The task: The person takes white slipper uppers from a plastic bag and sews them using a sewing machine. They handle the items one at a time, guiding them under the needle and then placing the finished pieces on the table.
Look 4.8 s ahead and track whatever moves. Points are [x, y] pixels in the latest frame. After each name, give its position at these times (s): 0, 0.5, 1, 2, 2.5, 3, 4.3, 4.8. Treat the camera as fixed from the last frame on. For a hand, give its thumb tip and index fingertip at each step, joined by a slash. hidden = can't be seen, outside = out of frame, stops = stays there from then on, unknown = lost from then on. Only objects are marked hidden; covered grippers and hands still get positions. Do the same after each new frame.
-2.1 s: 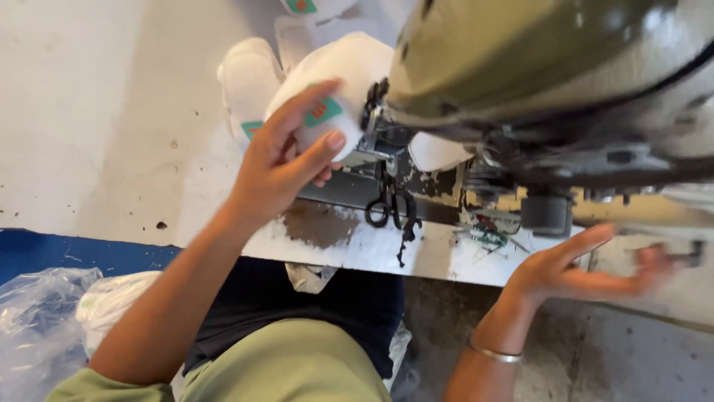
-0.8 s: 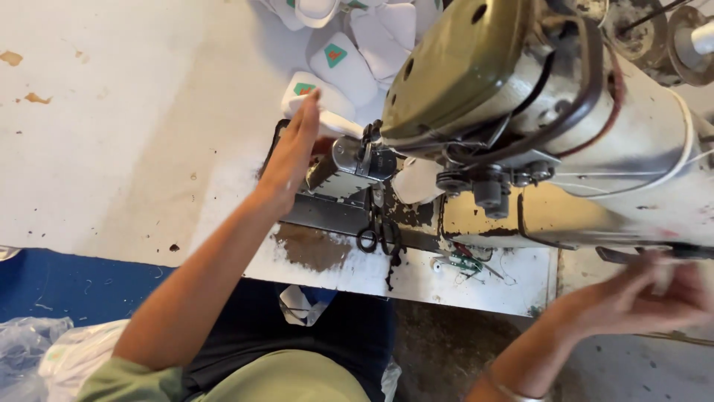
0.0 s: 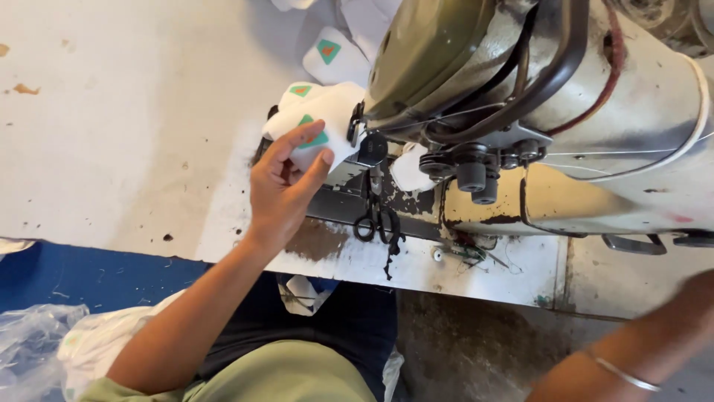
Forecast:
clear plastic bag of slipper uppers: [112, 341] [112, 341] outside outside outside outside outside outside
white slipper upper with green logo: [318, 126] [323, 145] stops
left hand: [328, 159]/[322, 131] [157, 256]/[146, 239] outside outside unknown
right hand: [682, 256]/[691, 234] [501, 269]/[483, 270] [269, 263]/[281, 267] [259, 261]/[276, 265] [135, 345]/[136, 306] [133, 361]/[146, 338] [98, 307]/[95, 236] [167, 225]/[171, 170]

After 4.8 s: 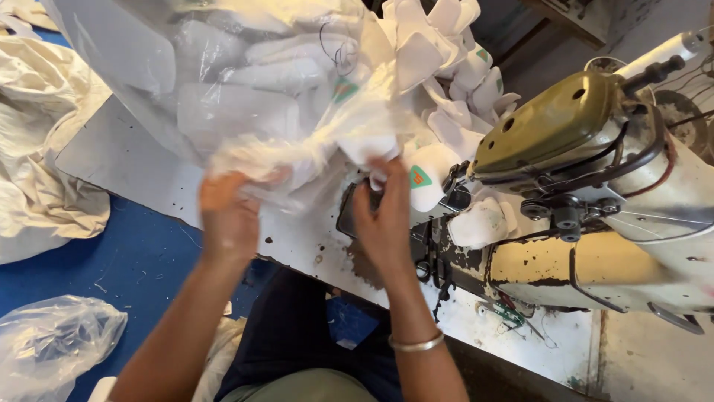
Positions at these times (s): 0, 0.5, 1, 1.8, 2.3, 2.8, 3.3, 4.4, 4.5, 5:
clear plastic bag of slipper uppers: [240, 89] [237, 97] [234, 85] [223, 126] stops
white slipper upper with green logo: hidden hidden hidden hidden [368, 184] [342, 148] [353, 151] [386, 304] [395, 291] [418, 193]
left hand: [243, 191]/[250, 167] [269, 157]/[263, 144] [269, 141]/[248, 95] [300, 217]/[297, 194] [309, 202]/[312, 178] [280, 208]/[261, 179] [319, 200]/[318, 167] [418, 351]/[436, 316] [429, 339]/[443, 301] [466, 226]/[462, 170]
right hand: [357, 190]/[371, 156] [346, 159]/[333, 118] [390, 78]/[371, 80] [357, 196]/[373, 180] [360, 206]/[379, 183] [292, 169]/[300, 132] [340, 187]/[362, 158] [434, 319]/[423, 308] [447, 304]/[437, 293] [471, 195]/[485, 209]

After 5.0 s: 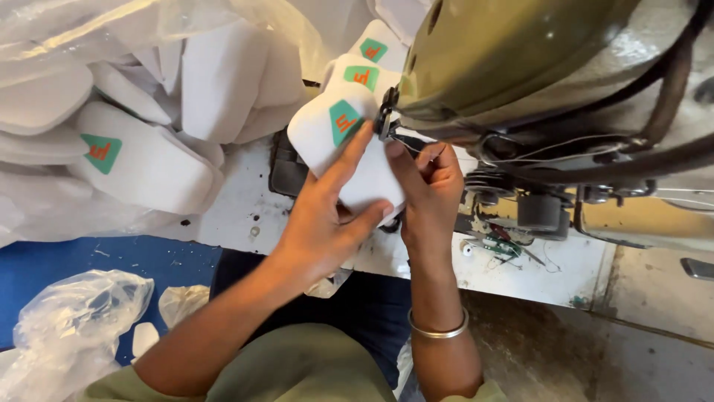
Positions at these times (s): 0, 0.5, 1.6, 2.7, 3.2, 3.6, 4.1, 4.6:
white slipper upper with green logo: [346, 151] [337, 130] [322, 112] [329, 121] [340, 123] stops
white slipper upper with green logo: hidden hidden hidden hidden [233, 101] [312, 251] [313, 274] [342, 187]
metal sewing machine lever: [698, 268] [669, 258] [685, 269] [672, 255] [703, 282] stops
left hand: [385, 208]/[363, 125] [351, 196]/[364, 112] [310, 131]/[294, 90] [340, 146]/[343, 109] [223, 153]/[185, 102] [294, 327]/[300, 301] [322, 308]/[337, 276] [373, 250]/[361, 171]
right hand: [396, 155]/[421, 170] [617, 238]/[638, 250] [374, 157]/[400, 178] [636, 247]/[667, 261] [576, 271]/[604, 274] [328, 276]/[319, 250] [355, 285]/[352, 264] [388, 195]/[399, 185]

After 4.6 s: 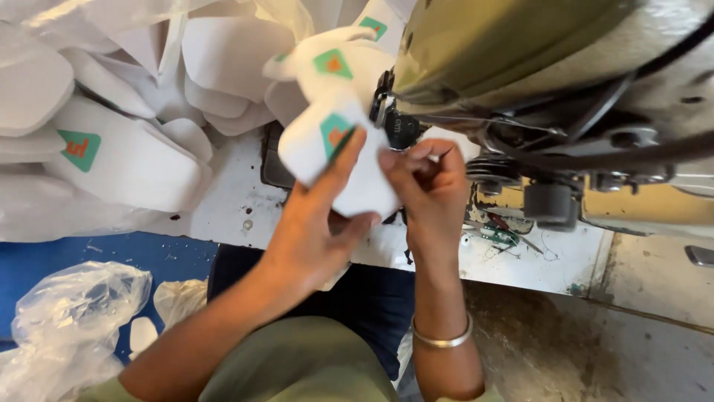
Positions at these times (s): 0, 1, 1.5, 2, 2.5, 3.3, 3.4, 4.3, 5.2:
white slipper upper with green logo: [377, 28] [377, 28] [377, 28] [377, 28] [377, 28] [377, 28] [342, 7] outside hidden
white slipper upper with green logo: [338, 156] [335, 91] [302, 96] [305, 112] [321, 118] [327, 96] stops
white slipper upper with green logo: hidden hidden hidden hidden hidden hidden hidden [231, 75] [303, 267]
left hand: [373, 221]/[358, 136] [316, 154]/[367, 69] [318, 141]/[300, 86] [306, 145]/[293, 116] [346, 175]/[337, 132] [296, 185]/[286, 148] [288, 194]/[285, 166] [265, 147]/[264, 106] [286, 269]/[268, 219]
right hand: [387, 165]/[397, 154] [370, 141]/[393, 163] [364, 139]/[392, 159] [380, 128]/[398, 155] [374, 151]/[401, 162] [410, 126]/[429, 104] [385, 85]/[406, 59] [416, 162]/[423, 162] [344, 274]/[340, 253]

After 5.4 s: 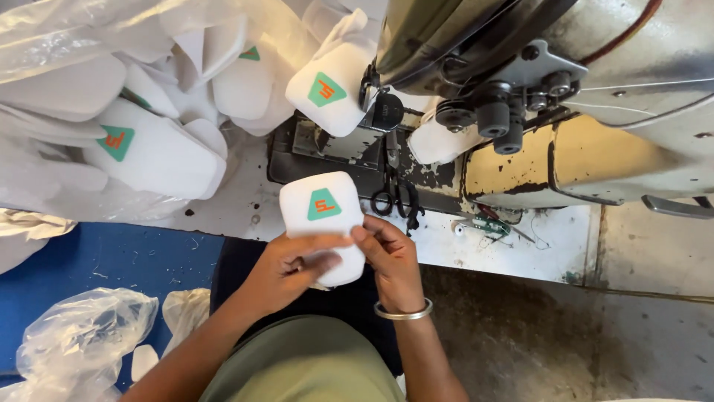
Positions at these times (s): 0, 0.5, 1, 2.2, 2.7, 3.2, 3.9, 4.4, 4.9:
white slipper upper with green logo: [324, 228] [333, 204] [308, 218] [312, 223] [322, 142] [321, 105] [330, 82] [297, 79] [303, 109]
metal sewing machine lever: [678, 207] [678, 207] [678, 207] [678, 207] [678, 207] [655, 194] [604, 167] stops
left hand: [332, 262]/[343, 233] [341, 246]/[346, 192] [324, 253]/[330, 212] [334, 258]/[336, 219] [364, 180]/[343, 122] [342, 150]/[343, 82] [335, 115]/[353, 56] [332, 109]/[306, 57] [310, 134]/[298, 108]
right hand: [361, 234]/[355, 219] [380, 229]/[368, 209] [360, 249]/[361, 234] [356, 247]/[348, 225] [365, 143]/[379, 138] unknown

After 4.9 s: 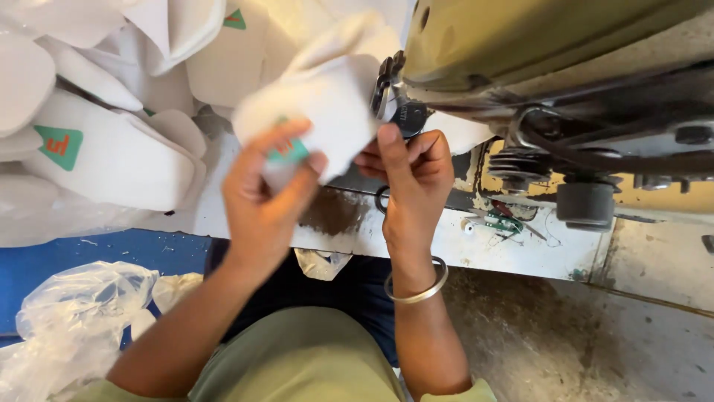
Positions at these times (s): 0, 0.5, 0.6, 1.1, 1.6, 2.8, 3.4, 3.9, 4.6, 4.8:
white slipper upper with green logo: [310, 121] [325, 107] [322, 100] [333, 103] [333, 103] [333, 103] [333, 103] [333, 103] hidden hidden
white slipper upper with green logo: [225, 58] [225, 58] [225, 58] [225, 58] [229, 86] [307, 261] [322, 260] [332, 147] [330, 103] [325, 115]
metal sewing machine lever: outside outside outside [684, 234] outside outside outside outside [680, 227] [687, 239]
left hand: [319, 161]/[304, 129] [352, 160]/[342, 112] [352, 147]/[344, 98] [260, 125]/[241, 75] [247, 96]/[205, 51] [297, 307]/[308, 261] [329, 319]/[347, 278] [377, 219]/[365, 137] [352, 177]/[359, 82] [342, 184]/[354, 93]
right hand: [391, 133]/[410, 161] [448, 176]/[483, 176] [575, 205]/[631, 213] [671, 240]/outside [347, 251]/[353, 239] [343, 285]/[326, 262] [364, 271]/[354, 249] [390, 145]/[414, 150] [630, 214]/[671, 230] [628, 213]/[647, 225]

